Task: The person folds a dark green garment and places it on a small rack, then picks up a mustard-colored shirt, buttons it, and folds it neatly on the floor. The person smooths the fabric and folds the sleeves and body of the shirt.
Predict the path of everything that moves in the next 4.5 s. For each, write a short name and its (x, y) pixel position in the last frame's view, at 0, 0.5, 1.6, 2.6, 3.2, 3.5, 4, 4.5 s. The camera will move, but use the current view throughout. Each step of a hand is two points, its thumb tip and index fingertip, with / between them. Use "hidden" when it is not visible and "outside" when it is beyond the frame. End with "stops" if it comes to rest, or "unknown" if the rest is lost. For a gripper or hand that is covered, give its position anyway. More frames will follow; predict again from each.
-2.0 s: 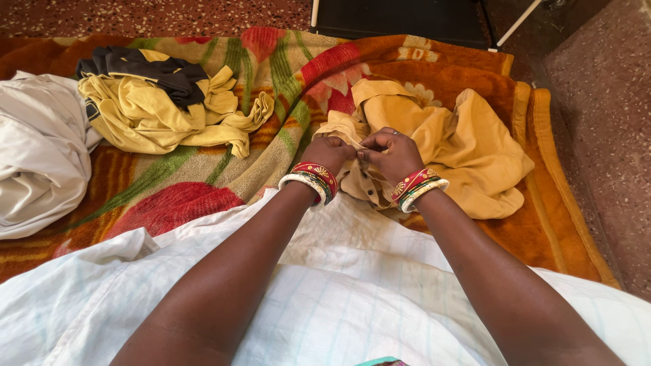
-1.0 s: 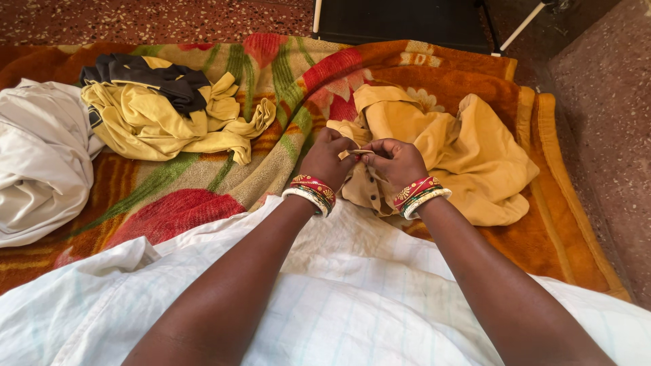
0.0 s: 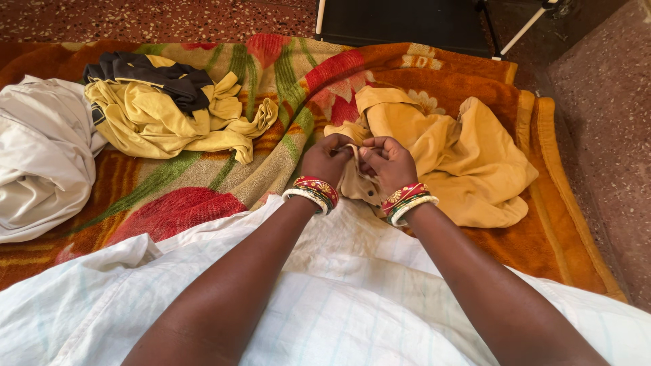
left hand: (351, 150)/(351, 145) (358, 154)/(352, 158) (354, 161)/(351, 163) (356, 155)/(351, 160) (355, 157)/(353, 163) (355, 157)/(352, 163) (353, 155)/(352, 158) (357, 150)/(360, 157)
right hand: (364, 148)/(362, 147) (367, 153)/(366, 151) (366, 159)/(371, 157) (366, 152)/(368, 151) (364, 157)/(368, 151) (365, 160)/(366, 155) (369, 150)/(364, 154) (365, 157)/(368, 157)

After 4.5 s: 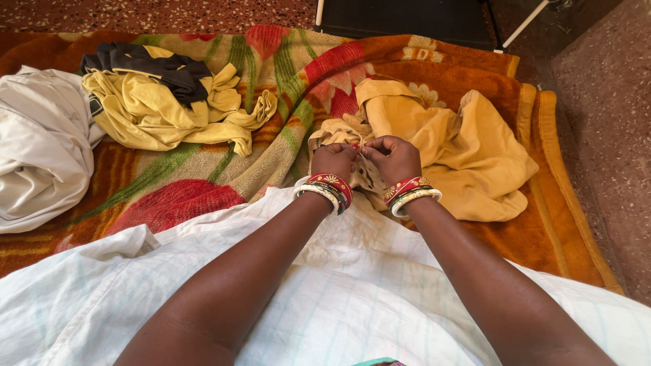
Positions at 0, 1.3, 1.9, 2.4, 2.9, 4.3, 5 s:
left hand: (357, 143)/(361, 150) (355, 146)/(356, 151) (355, 145)/(358, 149) (340, 131)/(344, 137) (358, 153)/(351, 153) (357, 143)/(356, 151) (360, 145)/(357, 154)

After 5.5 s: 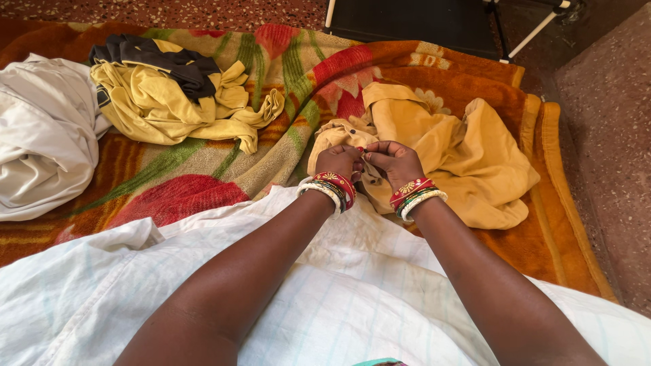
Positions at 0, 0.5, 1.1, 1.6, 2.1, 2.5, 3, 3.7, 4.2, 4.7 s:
left hand: (361, 148)/(360, 153) (362, 151)/(364, 154) (350, 137)/(353, 142) (366, 156)/(364, 158) (368, 155)/(367, 158) (368, 155)/(364, 166) (365, 153)/(366, 157) stops
right hand: (370, 155)/(369, 148) (372, 150)/(373, 148) (370, 161)/(373, 156) (375, 152)/(375, 151) (375, 153)/(375, 153) (379, 148)/(385, 148) (370, 151)/(375, 149) stops

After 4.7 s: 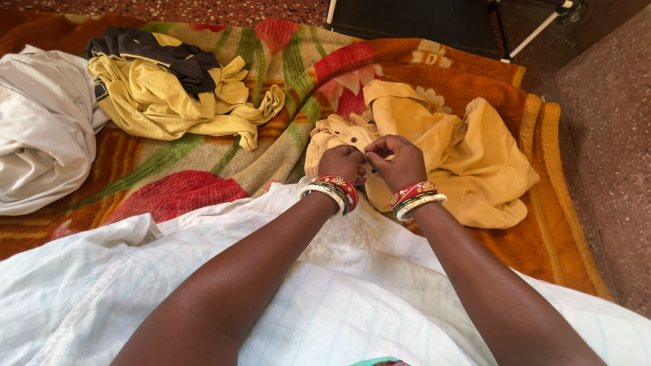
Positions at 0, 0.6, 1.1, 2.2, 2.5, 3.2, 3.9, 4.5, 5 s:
left hand: (363, 151)/(366, 157) (362, 149)/(362, 154) (366, 148)/(361, 154) (369, 163)/(352, 159) (371, 162)/(364, 164) (370, 156)/(370, 161) (367, 152)/(367, 157) (376, 157)/(373, 158) (370, 155)/(366, 154)
right hand: (370, 154)/(372, 150) (371, 155)/(370, 146) (376, 152)/(377, 144) (377, 156)/(379, 153) (375, 155)/(376, 153) (390, 147)/(388, 148) (384, 149)/(386, 148) (384, 151)/(381, 155) (374, 164)/(377, 154)

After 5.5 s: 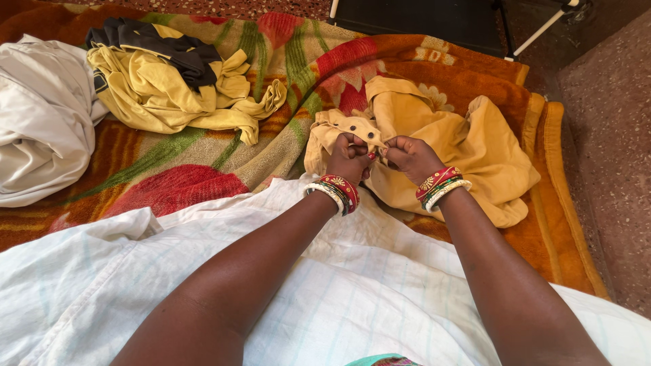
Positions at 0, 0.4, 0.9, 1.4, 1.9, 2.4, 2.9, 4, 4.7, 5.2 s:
mustard-colored button shirt: (444, 143) (443, 143) (444, 143) (443, 143) (443, 143) (441, 142) (441, 143) (439, 143) (417, 150) (428, 145)
left hand: (374, 153)/(361, 143) (375, 151)/(368, 151) (373, 154)/(374, 158) (373, 154)/(372, 158) (369, 155)/(370, 156) (369, 156)/(371, 163) (369, 150)/(368, 159) (367, 149)/(366, 156) (350, 145)/(328, 135) (346, 149)/(343, 136)
right hand: (384, 150)/(380, 154) (383, 153)/(380, 156) (384, 152)/(383, 155) (384, 153)/(383, 155) (381, 153)/(379, 152) (377, 158)/(379, 155) (377, 158)/(377, 151) (379, 153)/(379, 148) (414, 141)/(418, 136) (409, 172)/(417, 163)

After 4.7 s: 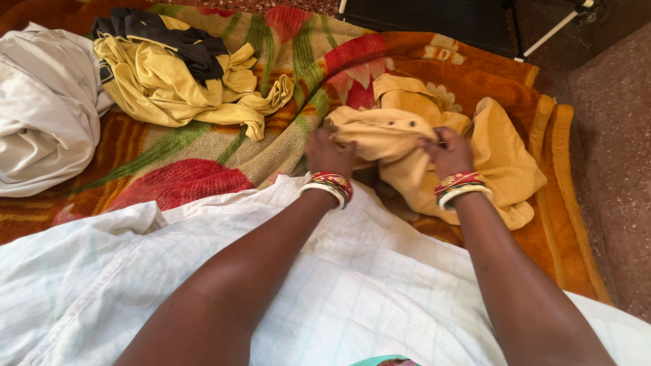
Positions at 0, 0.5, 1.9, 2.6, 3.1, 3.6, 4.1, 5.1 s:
mustard-colored button shirt: (422, 153) (433, 147) (395, 159) (433, 152) (428, 140) (437, 181) (426, 179) (374, 162)
left hand: (354, 147)/(332, 136) (351, 150)/(348, 137) (333, 126)/(341, 99) (354, 146)/(352, 139) (334, 63)/(328, 64) (424, 121)/(426, 122) (426, 161)/(419, 127) (288, 112)/(282, 102)
right hand: (419, 144)/(424, 138) (413, 174)/(421, 165) (401, 162)/(398, 155) (377, 135)/(389, 120) (503, 115)/(502, 110) (422, 181)/(425, 157) (442, 119)/(433, 110) (414, 179)/(422, 161)

